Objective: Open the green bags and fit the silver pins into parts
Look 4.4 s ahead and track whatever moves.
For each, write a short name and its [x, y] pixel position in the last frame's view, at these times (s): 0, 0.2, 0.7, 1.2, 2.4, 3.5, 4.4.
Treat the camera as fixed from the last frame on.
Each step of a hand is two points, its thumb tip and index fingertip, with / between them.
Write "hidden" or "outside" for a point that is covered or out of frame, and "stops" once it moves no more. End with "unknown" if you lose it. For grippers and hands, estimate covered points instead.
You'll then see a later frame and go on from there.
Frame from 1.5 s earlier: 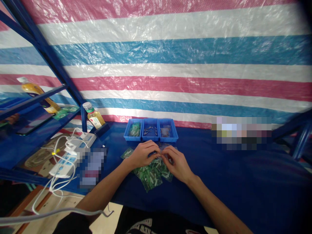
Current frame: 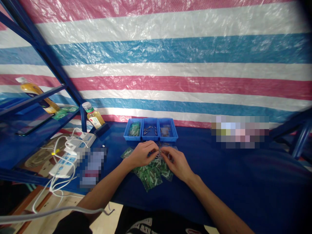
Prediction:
small clear plastic bag: [160, 151] [160, 152] [161, 153] [166, 133] stops
small green plastic bag: hidden hidden hidden [166, 170] [163, 171] [164, 157] [162, 152]
left hand: [158, 153]/[158, 153] [160, 155]/[160, 154] [161, 156]/[159, 155] [156, 148]/[158, 144] [157, 152]/[158, 153] [160, 156]/[159, 156] [160, 156]/[160, 153]
right hand: [163, 155]/[160, 152] [163, 156]/[160, 148] [164, 155]/[163, 153] [169, 147]/[170, 133] [155, 187]/[156, 168] [159, 161]/[161, 147] [163, 154]/[163, 156]

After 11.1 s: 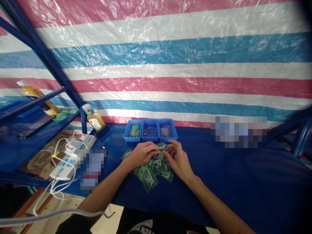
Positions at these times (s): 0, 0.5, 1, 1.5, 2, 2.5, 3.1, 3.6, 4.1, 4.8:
small green plastic bag: [161, 149] [134, 129] stops
small green plastic bag: hidden hidden hidden hidden [147, 177] [147, 176] [161, 163] [161, 153] stops
left hand: [158, 153]/[157, 152] [134, 130]/[134, 130] [139, 133]/[141, 134] [145, 137]/[146, 137] [146, 138]/[148, 139] [147, 139]/[149, 140] [155, 151]/[157, 152] [158, 153]/[157, 154] [160, 155]/[158, 154] [160, 158]/[158, 154]
right hand: [165, 152]/[169, 142] [164, 153]/[165, 147] [153, 181]/[154, 169] [152, 189]/[147, 172] [152, 185]/[143, 170] [152, 179]/[145, 173] [157, 162]/[156, 161] [161, 154]/[162, 153] [162, 154]/[166, 158] [164, 154]/[169, 160]

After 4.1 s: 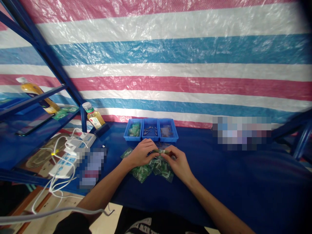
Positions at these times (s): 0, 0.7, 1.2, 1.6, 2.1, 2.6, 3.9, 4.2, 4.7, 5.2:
small green plastic bag: [162, 153] [162, 153] [160, 153] [162, 152] [161, 153] [161, 152] [158, 146] stops
left hand: [160, 155]/[158, 154] [160, 157]/[158, 154] [160, 157]/[157, 156] [159, 155]/[157, 155] [159, 154]/[156, 155] [160, 155]/[157, 155] [153, 147]/[158, 145] [156, 148]/[155, 144] [153, 146]/[159, 144] [155, 147]/[152, 146]
right hand: [162, 154]/[165, 158] [164, 154]/[169, 159] [163, 153]/[166, 159] [161, 155]/[162, 156] [162, 155]/[166, 161] [161, 155]/[165, 160] [163, 152]/[158, 147] [163, 150]/[160, 150] [165, 148]/[162, 145] [163, 149]/[163, 152]

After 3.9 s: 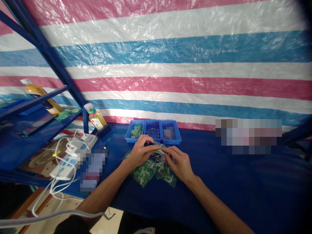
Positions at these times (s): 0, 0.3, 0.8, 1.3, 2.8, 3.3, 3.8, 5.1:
small green plastic bag: [160, 149] [161, 150] [162, 151] [161, 149] [137, 132] stops
small silver pin: hidden hidden hidden hidden [154, 150] [154, 152] [153, 151] [161, 153]
left hand: [155, 149]/[161, 148] [159, 151]/[158, 146] [155, 149]/[161, 147] [158, 150]/[155, 148] [153, 151]/[155, 151] [152, 154]/[153, 154] [151, 153]/[151, 152] [161, 156]/[161, 154]
right hand: [165, 155]/[160, 150] [165, 153]/[162, 153] [168, 151]/[164, 148] [165, 152]/[166, 155] [167, 153]/[164, 153] [165, 157]/[160, 157] stops

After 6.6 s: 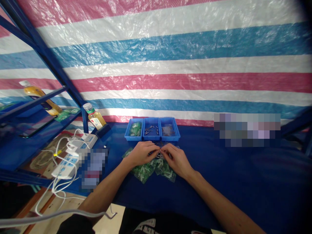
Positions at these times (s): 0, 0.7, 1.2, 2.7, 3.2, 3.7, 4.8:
right hand: [163, 152]/[161, 153] [163, 153]/[160, 153] [163, 152]/[162, 154] [165, 150]/[163, 152] [166, 149]/[163, 151] [165, 150]/[163, 146] [167, 149]/[164, 150]

